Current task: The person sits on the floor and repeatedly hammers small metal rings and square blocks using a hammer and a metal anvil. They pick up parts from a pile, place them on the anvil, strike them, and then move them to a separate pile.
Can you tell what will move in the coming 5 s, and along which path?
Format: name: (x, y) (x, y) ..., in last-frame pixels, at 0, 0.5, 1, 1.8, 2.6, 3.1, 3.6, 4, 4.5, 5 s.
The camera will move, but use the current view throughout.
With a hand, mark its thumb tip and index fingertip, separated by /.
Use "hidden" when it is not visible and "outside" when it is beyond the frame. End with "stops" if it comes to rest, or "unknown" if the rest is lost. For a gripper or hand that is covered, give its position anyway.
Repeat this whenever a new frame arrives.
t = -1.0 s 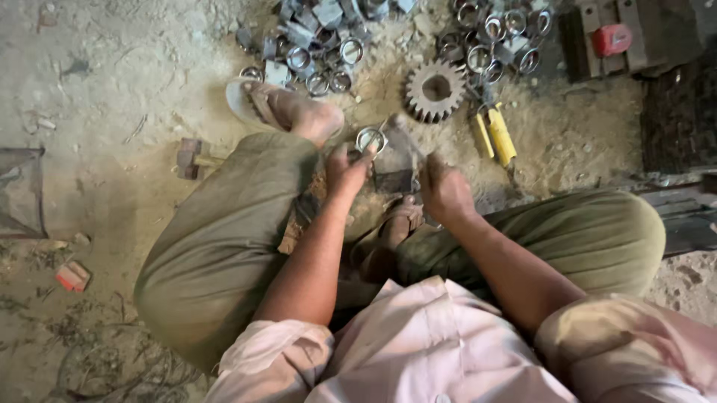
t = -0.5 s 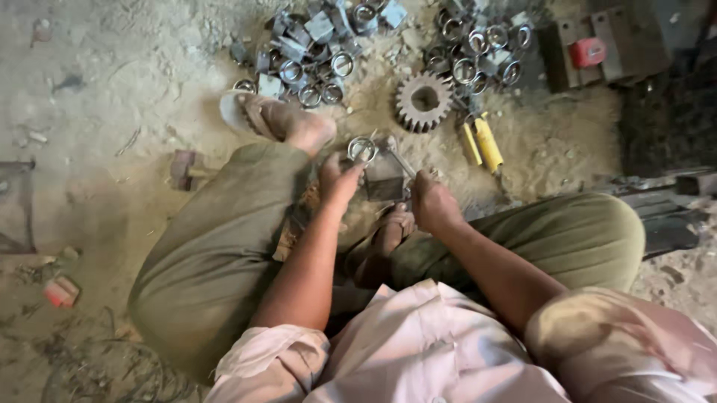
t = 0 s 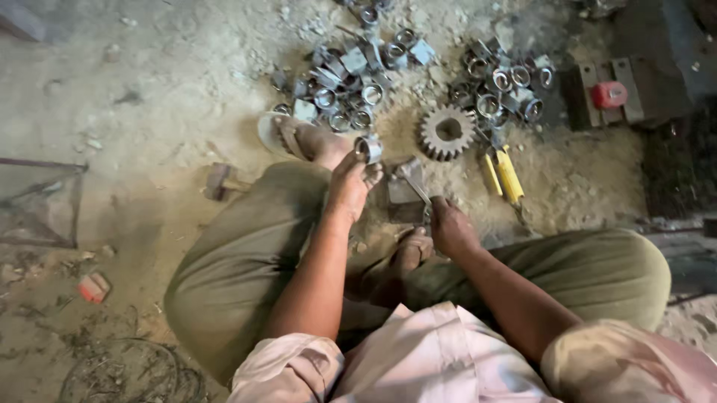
small metal hammer: (417, 190) (418, 193) (445, 226) (426, 216) stops
metal ring with square plate: (367, 149) (384, 166) (401, 191) (473, 188) (508, 135) (531, 99) stops
metal ring with square plate and pin: (372, 94) (372, 94) (372, 94) (372, 94) (372, 94) (372, 94) (372, 94) (360, 101) (371, 124) (388, 164)
left hand: (364, 159)/(367, 150) (377, 166)/(391, 141) (402, 192)/(407, 171) (405, 201)/(403, 184) (399, 191)/(397, 180) (399, 200)/(389, 177) (387, 182)/(379, 172) (381, 184)/(377, 179) (370, 152)/(370, 143) (380, 155)/(382, 141)
right hand: (433, 212)/(434, 205) (430, 218)/(435, 194) (444, 184)/(437, 180) (490, 173)/(492, 187) (487, 157)/(474, 158) (433, 148)/(433, 148) (377, 119)/(383, 115) (371, 111)/(372, 112) (386, 151)/(398, 143) (434, 214)/(446, 190)

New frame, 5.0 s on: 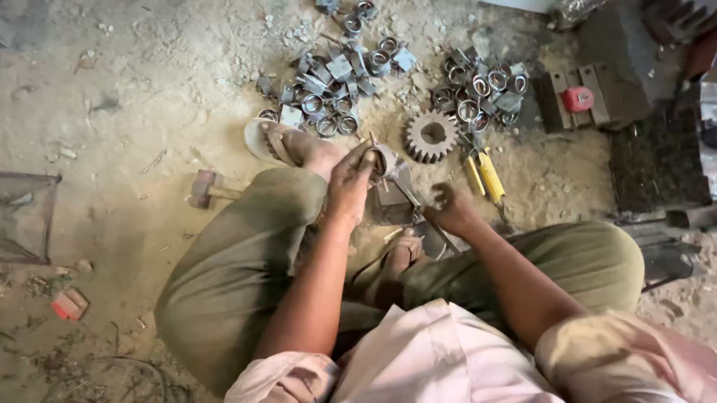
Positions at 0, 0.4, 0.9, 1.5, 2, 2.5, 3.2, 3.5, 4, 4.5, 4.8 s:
small metal hammer: (421, 210) (412, 184) (407, 192) (410, 188) (406, 184) (416, 184) (413, 188) (412, 184) (413, 185) (423, 178) (420, 177)
metal ring with square plate and pin: (380, 161) (366, 178) (367, 182) (371, 182) (369, 182) (364, 173) (369, 160) (362, 176) (370, 184) (358, 176) (363, 170)
left hand: (370, 154)/(371, 141) (359, 169)/(361, 163) (375, 184)/(361, 166) (377, 186)/(363, 169) (373, 187)/(366, 174) (361, 173)/(359, 161) (371, 174)/(361, 141) (363, 179)/(361, 180) (364, 179)/(359, 182) (360, 180)/(356, 166) (355, 159)/(376, 141)
right hand: (422, 210)/(433, 187) (423, 196)/(425, 193) (418, 203)/(415, 183) (417, 206)/(413, 185) (416, 203)/(414, 182) (426, 200)/(426, 184) (421, 202)/(421, 186) (421, 201)/(420, 185) (421, 201)/(420, 185) (426, 194)/(428, 180) (424, 193)/(426, 182)

